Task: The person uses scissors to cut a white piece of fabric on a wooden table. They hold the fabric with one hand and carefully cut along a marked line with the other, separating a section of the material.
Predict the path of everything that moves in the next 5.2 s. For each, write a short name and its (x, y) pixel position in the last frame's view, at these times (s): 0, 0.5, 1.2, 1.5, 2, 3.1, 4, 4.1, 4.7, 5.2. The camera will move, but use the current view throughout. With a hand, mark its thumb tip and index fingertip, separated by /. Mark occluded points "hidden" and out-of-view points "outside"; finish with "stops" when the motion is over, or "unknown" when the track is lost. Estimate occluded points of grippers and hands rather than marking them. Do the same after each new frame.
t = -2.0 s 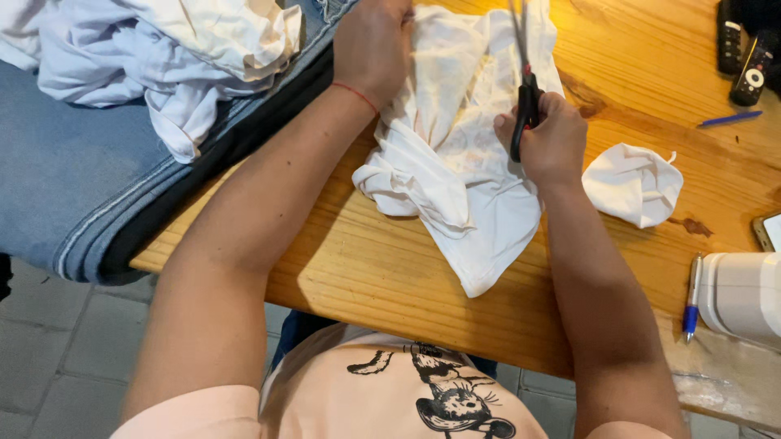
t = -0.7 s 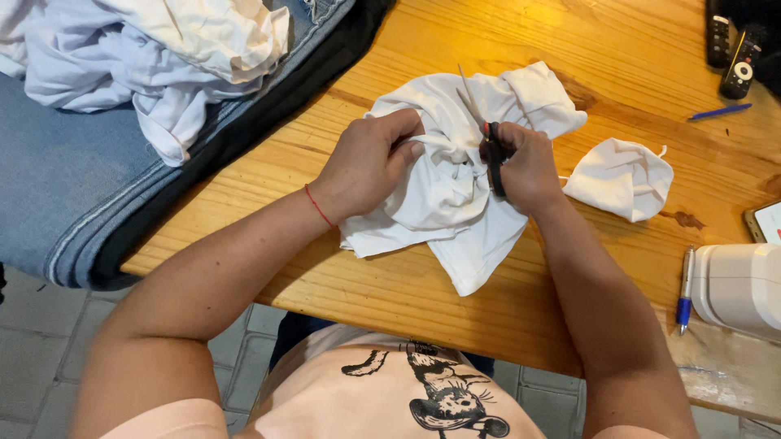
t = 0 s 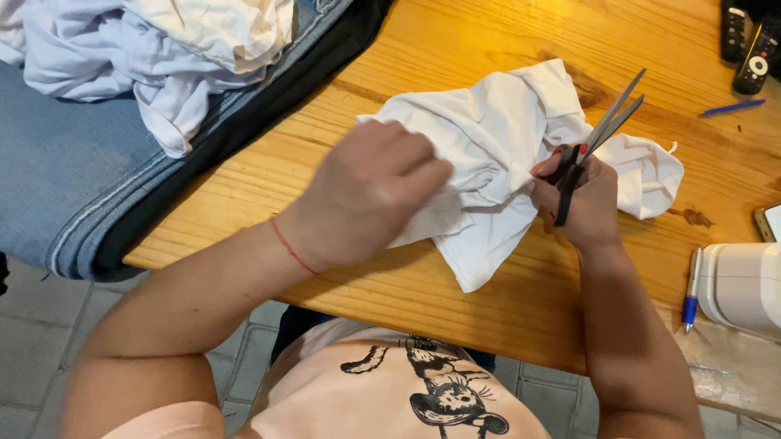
black-handled scissors: (583, 150) (585, 154) (517, 159) (501, 156) (548, 155) (549, 158) (543, 158) (543, 162) (548, 161) (523, 157)
large white fabric garment: (482, 165) (481, 165) (466, 159) (462, 159) (474, 159) (474, 160) (468, 158) (468, 158) (479, 157) (473, 155)
left hand: (426, 164)/(422, 168) (443, 135)/(451, 130) (433, 212)/(434, 204) (433, 159)/(437, 163) (459, 205)/(457, 193) (420, 169)/(445, 174) (441, 177)/(429, 160) (445, 174)/(433, 166) (453, 153)/(464, 128) (447, 146)/(457, 148)
right hand: (524, 185)/(540, 173) (533, 187)/(547, 176) (488, 201)/(498, 181) (476, 191)/(486, 177) (492, 181)/(507, 169) (482, 195)/(503, 184) (479, 196)/(498, 185) (479, 197)/(498, 185) (481, 191)/(504, 177) (468, 192)/(485, 182)

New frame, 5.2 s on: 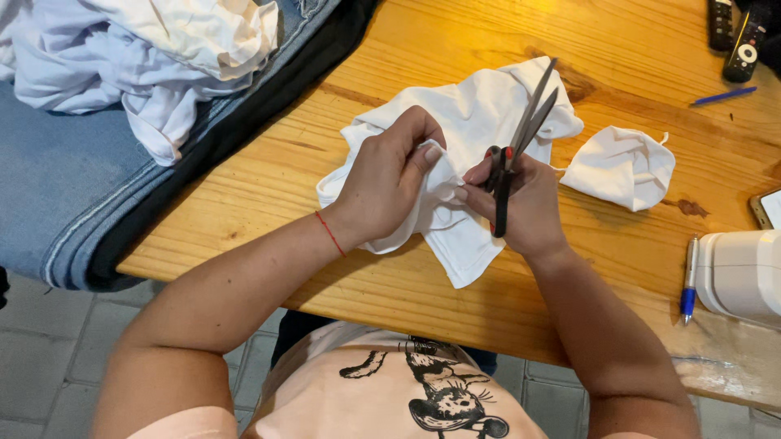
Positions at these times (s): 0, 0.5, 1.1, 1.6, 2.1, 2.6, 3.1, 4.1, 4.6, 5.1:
black-handled scissors: (510, 154) (518, 152) (514, 152) (492, 193) (490, 195) (493, 198) (486, 194) (482, 193) (487, 192) (479, 190)
left hand: (431, 144)/(441, 147) (451, 192)/(444, 183) (450, 193)/(449, 184) (451, 190)/(452, 178) (455, 184)/(449, 181) (450, 194)/(449, 174) (455, 198)/(454, 181) (453, 190)/(452, 175) (443, 184)/(442, 171) (444, 187)/(439, 174)
right hand: (457, 190)/(474, 179) (456, 194)/(475, 184) (463, 202)/(484, 182) (492, 239)/(517, 198) (491, 239)/(521, 210) (493, 233)/(531, 216) (485, 231)/(521, 214) (478, 231)/(514, 212) (483, 222)/(519, 214) (473, 227)/(510, 213)

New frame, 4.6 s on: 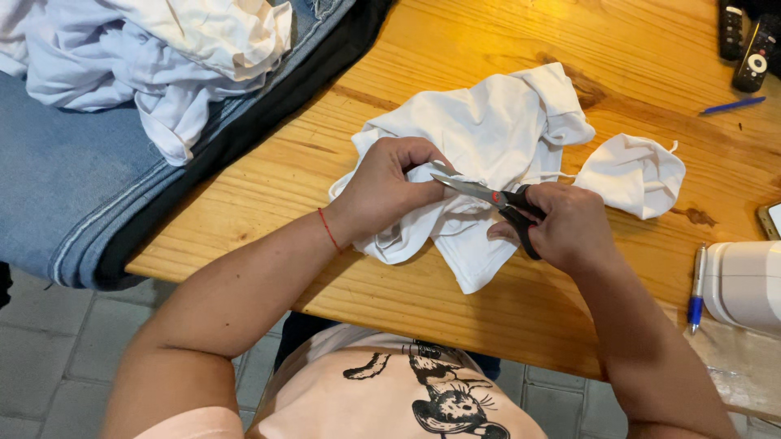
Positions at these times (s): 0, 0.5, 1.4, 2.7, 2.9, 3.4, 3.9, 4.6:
black-handled scissors: (497, 198) (489, 195) (540, 145) (536, 153) (528, 152) (558, 145) (539, 153) (536, 159)
left hand: (457, 189)/(455, 177) (457, 193)/(452, 180) (460, 169)/(467, 192) (449, 194)/(457, 179) (453, 194)/(459, 182) (425, 205)/(425, 196) (466, 201)/(461, 187) (455, 177)/(438, 182)
right hand: (492, 228)/(529, 220) (483, 232)/(519, 219) (464, 190)/(481, 183) (470, 196)/(488, 182) (463, 201)/(479, 187) (489, 196)/(503, 181) (483, 197)/(496, 182) (485, 195)/(495, 181)

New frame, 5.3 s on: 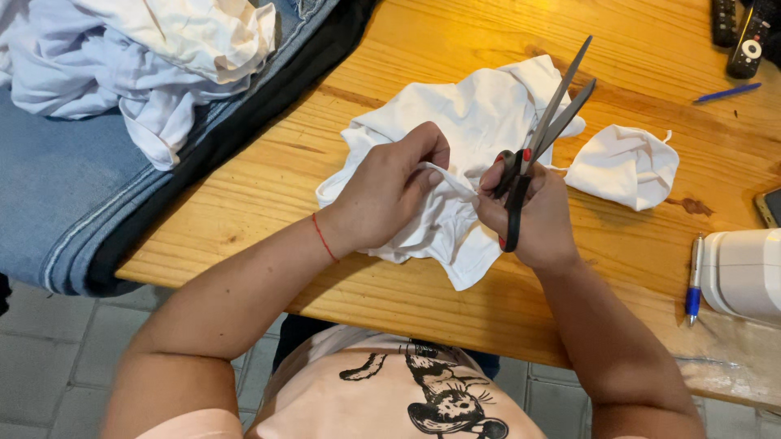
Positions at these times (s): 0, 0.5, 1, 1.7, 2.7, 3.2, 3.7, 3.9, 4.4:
black-handled scissors: (527, 155) (523, 157) (523, 158) (502, 188) (489, 201) (490, 202) (505, 209) (509, 211) (495, 209)
left hand: (437, 175)/(444, 170) (448, 188)/(452, 176) (462, 191)/(464, 179) (461, 190)/(460, 178) (453, 182)/(451, 173) (452, 182)/(450, 175) (445, 185)/(446, 169) (450, 185)/(449, 176) (458, 201)/(447, 194)
right hand: (477, 191)/(488, 177) (471, 199)/(482, 182) (464, 195)/(476, 180) (485, 244)/(515, 199) (478, 252)/(510, 230) (483, 246)/(518, 237) (500, 241)/(536, 239) (505, 245)/(545, 237) (495, 252)/(531, 234)

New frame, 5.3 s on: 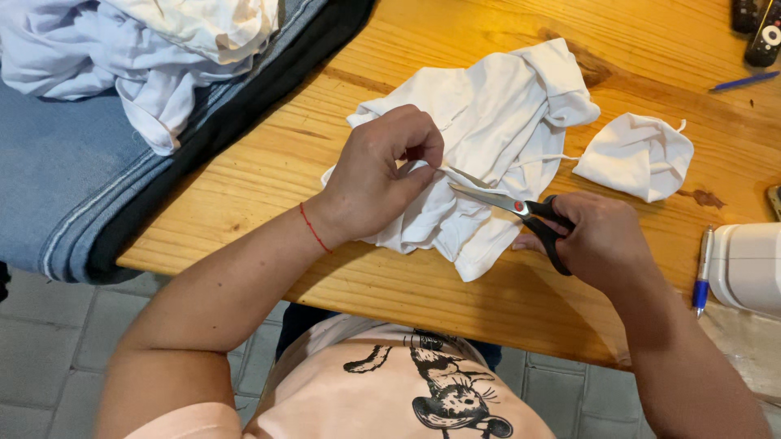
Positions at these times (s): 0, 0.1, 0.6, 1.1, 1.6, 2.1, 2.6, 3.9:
left hand: (427, 173)/(429, 166) (436, 176)/(433, 158) (449, 179)/(455, 181) (454, 189)/(461, 178) (463, 190)/(459, 185) (459, 191)/(462, 180) (446, 178)/(423, 173) (459, 194)/(450, 150)
right hand: (515, 241)/(566, 236) (517, 241)/(572, 234) (517, 244)/(570, 237) (513, 243)/(566, 237) (502, 245)/(540, 223) (507, 241)/(554, 231) (515, 245)/(568, 241) (519, 237)/(573, 238)

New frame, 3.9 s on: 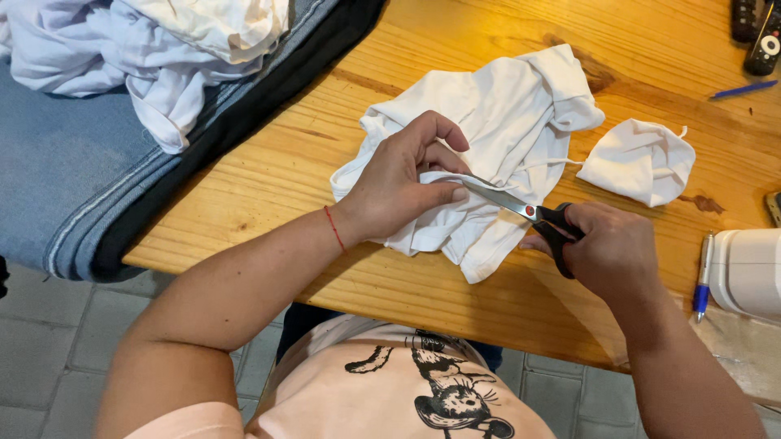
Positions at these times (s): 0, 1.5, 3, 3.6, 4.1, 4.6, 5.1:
black-handled scissors: (530, 211) (529, 211) (544, 217) (542, 209) (540, 212) stops
left hand: (468, 196)/(460, 152) (456, 190)/(457, 134) (426, 140)/(442, 149) (455, 188)/(426, 182) (435, 184)/(436, 175) (470, 188)/(447, 188) (462, 189)/(414, 189)

